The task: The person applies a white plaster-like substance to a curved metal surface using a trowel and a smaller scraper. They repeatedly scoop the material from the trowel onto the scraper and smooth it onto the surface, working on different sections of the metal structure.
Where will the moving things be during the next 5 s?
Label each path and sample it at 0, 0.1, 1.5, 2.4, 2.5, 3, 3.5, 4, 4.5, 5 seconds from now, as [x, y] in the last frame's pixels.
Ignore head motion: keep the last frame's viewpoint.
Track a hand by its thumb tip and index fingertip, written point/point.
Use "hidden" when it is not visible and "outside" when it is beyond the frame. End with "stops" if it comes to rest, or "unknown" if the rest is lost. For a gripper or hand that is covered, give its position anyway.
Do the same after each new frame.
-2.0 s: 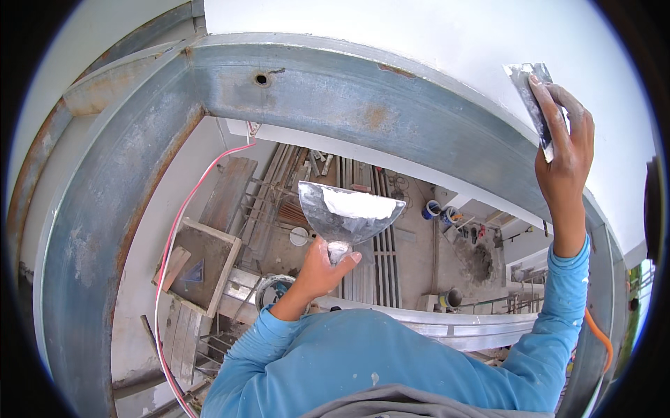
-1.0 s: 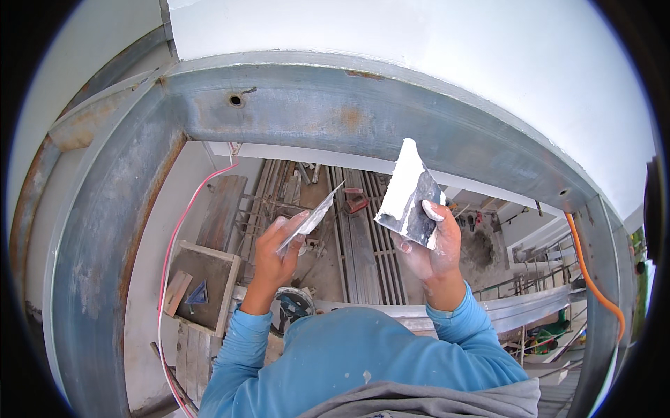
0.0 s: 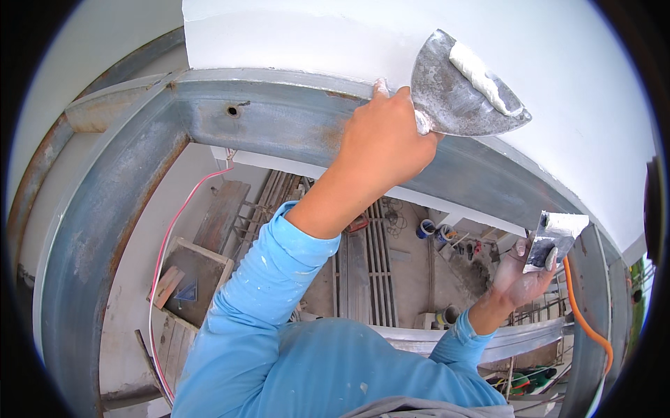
wide fan-shaped putty knife: [461, 92] [465, 90] [350, 254] [384, 244] [390, 243] [366, 199] [401, 246] [371, 178] [282, 168] [293, 205]
rectangular metal scraper: [553, 240] [545, 231] outside outside outside [484, 54] [427, 165] [459, 160] [387, 185] [341, 209]
left hand: [428, 129]/[409, 109] [434, 125]/[415, 107] [318, 272]/[325, 250] [352, 265]/[357, 244] [359, 264]/[366, 242] [350, 230]/[357, 210] [363, 210]/[357, 239] [338, 209]/[356, 189] [270, 197]/[270, 169] [263, 214]/[275, 182]
right hand: [554, 255]/[559, 234] [549, 247]/[551, 227] outside outside outside [506, 63]/[471, 43] [438, 141]/[419, 129] [487, 190]/[487, 146] [416, 182]/[397, 171] [346, 198]/[335, 190]

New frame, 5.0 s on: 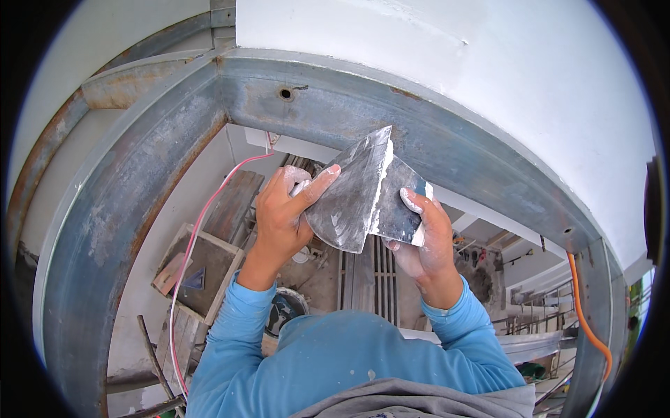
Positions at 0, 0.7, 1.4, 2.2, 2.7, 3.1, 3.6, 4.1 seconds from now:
wide fan-shaped putty knife: [349, 193] [341, 216] [342, 224] [363, 221] [386, 220] [390, 219] [368, 193] [333, 224]
rectangular metal scraper: [400, 201] outside outside outside outside [526, 8] [434, 156] outside
left hand: [313, 201]/[337, 168] [325, 235]/[333, 207] [326, 243]/[332, 219] [346, 241]/[354, 216] [367, 234]/[377, 215] [373, 234]/[378, 227] [327, 193]/[346, 205] [306, 232]/[325, 233]
right hand: [408, 190]/[393, 182] outside outside outside outside [550, 29]/[517, 6] [459, 183]/[412, 176] outside

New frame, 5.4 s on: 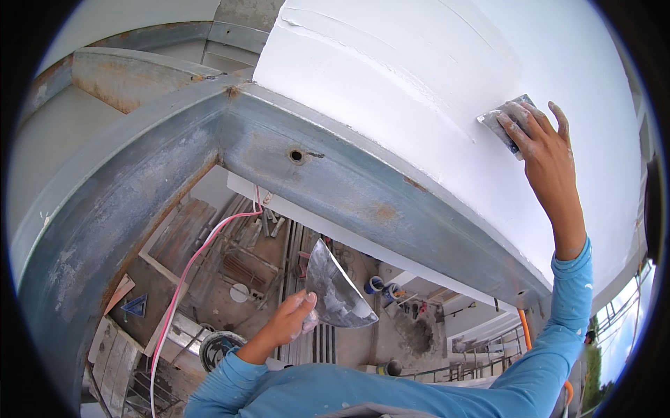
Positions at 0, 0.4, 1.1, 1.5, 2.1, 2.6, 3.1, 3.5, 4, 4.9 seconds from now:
wide fan-shaped putty knife: [335, 291] [320, 294] [317, 293] [318, 290] [348, 293] [357, 296] [362, 300] [301, 298] [289, 299] [317, 293]
rectangular metal scraper: [510, 125] [319, 16] [298, 15] [295, 23] [437, 82] [520, 174] [420, 288] [342, 37] [298, 23] [455, 121]
left hand: [313, 294]/[322, 308] [298, 299]/[303, 314] [291, 299]/[299, 312] [297, 294]/[303, 311] [329, 297]/[335, 306] [340, 298]/[348, 307] [334, 295]/[337, 307] [275, 301]/[292, 302] [268, 303]/[286, 306] [296, 297]/[313, 308]
right hand: [523, 132]/[496, 106] [346, 27]/[317, 15] [319, 20]/[295, 14] [321, 20]/[298, 17] [460, 97]/[422, 83] [525, 192]/[509, 172] [444, 303]/[409, 304] [357, 60]/[321, 45] [315, 33]/[296, 27] [476, 132]/[437, 117]

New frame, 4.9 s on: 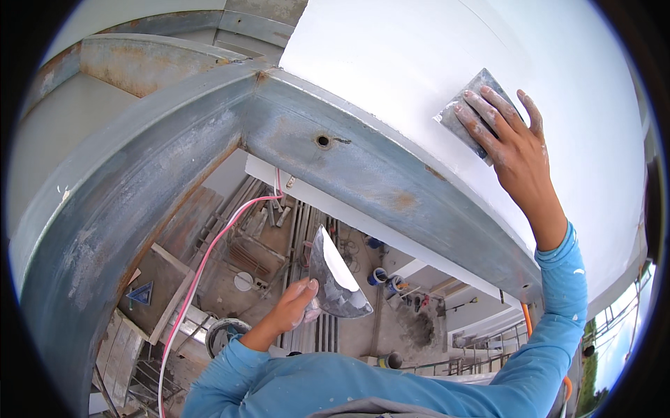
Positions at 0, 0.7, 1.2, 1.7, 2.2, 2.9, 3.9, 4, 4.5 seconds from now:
wide fan-shaped putty knife: [334, 278] [320, 285] [331, 284] [352, 287] [371, 292] [344, 286] [343, 289] [350, 290] [355, 284]
rectangular metal scraper: [474, 115] [330, 12] [328, 21] [439, 75] [515, 162] [355, 42] [409, 96] [437, 117] [497, 176]
left hand: [314, 282]/[329, 293] [299, 286]/[310, 298] [311, 287]/[325, 294] [335, 289]/[340, 304] [356, 289]/[360, 305] [324, 290]/[337, 296] [325, 292]/[330, 308] [330, 292]/[338, 304] [337, 282]/[340, 298]
right hand: [493, 127]/[458, 111] [345, 27]/[318, 13] [343, 26]/[323, 21] [453, 88]/[419, 77] [526, 175]/[503, 160] [370, 59]/[338, 47] [414, 115]/[392, 101] [452, 134]/[416, 125] [503, 194]/[481, 180]

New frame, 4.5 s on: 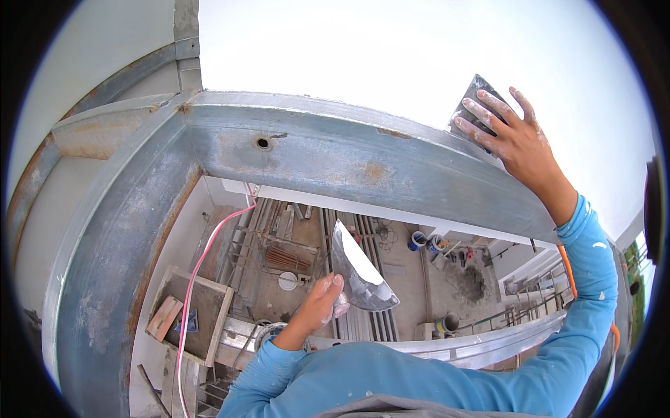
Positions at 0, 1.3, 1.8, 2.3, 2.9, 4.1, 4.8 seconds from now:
wide fan-shaped putty knife: [358, 271] [369, 272] [375, 270] [346, 279] [348, 272] [374, 265] [339, 274]
rectangular metal scraper: [479, 113] [411, 28] outside outside outside [533, 59] outside
left hand: [338, 274]/[348, 289] [347, 279]/[359, 293] [354, 274]/[358, 291] [326, 288]/[340, 295] [327, 280]/[337, 293] [354, 271]/[363, 285] [321, 282]/[334, 291]
right hand: [495, 132]/[461, 123] [428, 24]/[384, 32] outside outside outside [538, 68]/[510, 45] outside

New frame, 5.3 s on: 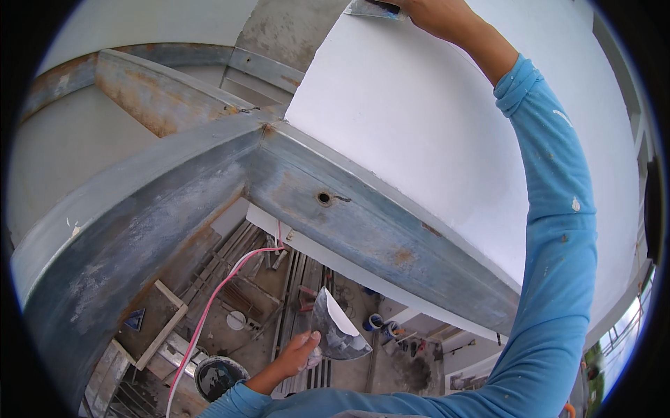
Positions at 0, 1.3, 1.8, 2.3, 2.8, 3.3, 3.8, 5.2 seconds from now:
wide fan-shaped putty knife: [335, 328] [365, 338] [331, 338] [320, 337] [349, 342] [349, 340] [333, 336] [352, 342]
rectangular metal scraper: [375, 8] [544, 145] [386, 51] [388, 67] [521, 185] [431, 40] [365, 24] [481, 54]
left hand: [317, 332]/[320, 346] [350, 340]/[349, 351] [312, 341]/[318, 352] [301, 341]/[307, 351] [331, 342]/[335, 356] [329, 341]/[331, 355] [315, 341]/[319, 351] [334, 346]/[333, 359]
right hand: [406, 1]/outside [559, 157]/[539, 139] [408, 58]/[377, 41] [405, 65]/[378, 58] [531, 197]/[509, 185] [461, 45]/[425, 29] [393, 6]/[364, 3] [506, 67]/[478, 45]

